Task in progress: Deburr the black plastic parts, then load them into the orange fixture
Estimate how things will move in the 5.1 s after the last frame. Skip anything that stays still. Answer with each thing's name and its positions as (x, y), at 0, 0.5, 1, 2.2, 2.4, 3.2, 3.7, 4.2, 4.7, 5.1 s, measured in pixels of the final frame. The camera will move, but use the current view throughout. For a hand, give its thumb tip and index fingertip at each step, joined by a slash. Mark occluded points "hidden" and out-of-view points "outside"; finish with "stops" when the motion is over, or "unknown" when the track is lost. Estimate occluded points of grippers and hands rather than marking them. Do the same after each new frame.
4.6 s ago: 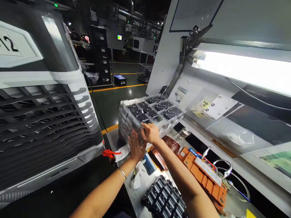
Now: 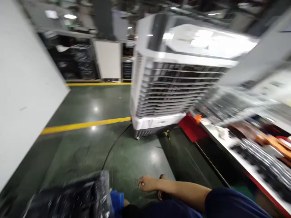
empty clear plastic tray: hidden (254, 95) (254, 95) outside outside (244, 85) (251, 93) (266, 99) stops
amber film strip: hidden hidden hidden hidden hidden hidden hidden hidden (262, 138) (270, 137)
right hand: (142, 188)/(140, 190) (227, 172)/(223, 171) (253, 122)/(249, 120) outside unknown

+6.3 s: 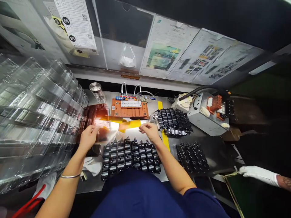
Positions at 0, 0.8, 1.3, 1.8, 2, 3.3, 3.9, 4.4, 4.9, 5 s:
amber film strip: (130, 125) (150, 125) (143, 113) (132, 104) (133, 104) (132, 104) (132, 104) hidden hidden hidden
long black plastic part: hidden hidden hidden (157, 148) (157, 148) (157, 148) (153, 131) (132, 108) stops
left hand: (101, 128)/(101, 131) (160, 102)/(159, 99) (146, 109)/(144, 116) (126, 104)/(122, 107) (126, 103)/(120, 105) (121, 107)/(120, 108) (120, 117)/(118, 116) (129, 111)/(131, 110) (129, 110)/(131, 108) (128, 109)/(128, 106)
right hand: (138, 128)/(137, 131) (156, 130)/(154, 131) (151, 114)/(150, 114) (142, 107)/(143, 108) (141, 107)/(142, 108) (151, 118)/(152, 119) (155, 136)/(156, 131) (139, 113)/(137, 111) (153, 98)/(152, 99) (152, 99)/(151, 98)

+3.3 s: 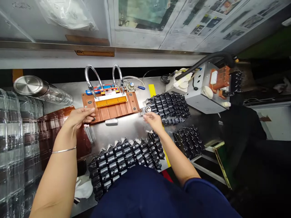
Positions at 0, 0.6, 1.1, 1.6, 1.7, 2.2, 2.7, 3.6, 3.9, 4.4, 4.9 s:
long black plastic part: (157, 145) (147, 132) (114, 104) (114, 103) (114, 104) (119, 130) (83, 182) hidden hidden hidden hidden
amber film strip: hidden hidden hidden hidden hidden hidden hidden (68, 150) (71, 161) (84, 188) (113, 148)
left hand: (96, 109)/(93, 111) (95, 130)/(94, 126) (110, 112)/(113, 108) (110, 110)/(113, 106) (108, 109)/(107, 104) (108, 143)/(102, 138) outside (21, 188)/(42, 178) (57, 185)/(63, 173) (71, 217)/(82, 205) (49, 157)/(54, 154)
right hand: (143, 115)/(145, 115) (151, 141)/(151, 133) (124, 111)/(122, 108) (142, 84)/(140, 84) (140, 85)/(139, 83) (133, 130)/(128, 122) outside/(87, 215) (78, 173)/(71, 168) (71, 205)/(69, 191) outside (133, 158)/(134, 154)

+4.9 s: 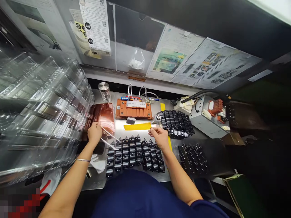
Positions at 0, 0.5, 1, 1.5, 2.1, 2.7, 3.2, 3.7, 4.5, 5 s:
amber film strip: (137, 127) (155, 123) (147, 121) (137, 107) stops
left hand: (98, 123)/(99, 124) (147, 108)/(147, 107) (160, 106)/(159, 105) (133, 107)/(130, 109) (131, 104)/(126, 105) stops
right hand: (152, 127)/(151, 130) (162, 126)/(158, 126) (156, 121)/(152, 123) (147, 108)/(147, 109) (146, 107)/(146, 108) (146, 108)/(147, 108) (147, 110)/(149, 112) (157, 151)/(158, 148) (144, 107)/(145, 109) (146, 107)/(147, 108)

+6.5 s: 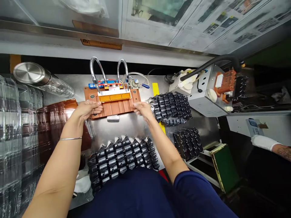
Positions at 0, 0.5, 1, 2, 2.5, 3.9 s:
long black plastic part: (153, 153) (155, 148) (118, 107) (115, 99) (119, 153) hidden
left hand: (101, 105)/(101, 105) (103, 119)/(104, 120) (113, 115)/(113, 111) (107, 105)/(96, 101) (101, 178)/(99, 182) (137, 213)/(129, 189)
right hand: (134, 105)/(137, 107) (155, 153)/(155, 148) (123, 113)/(118, 109) (130, 100)/(131, 94) (125, 155)/(119, 153) (155, 184)/(148, 179)

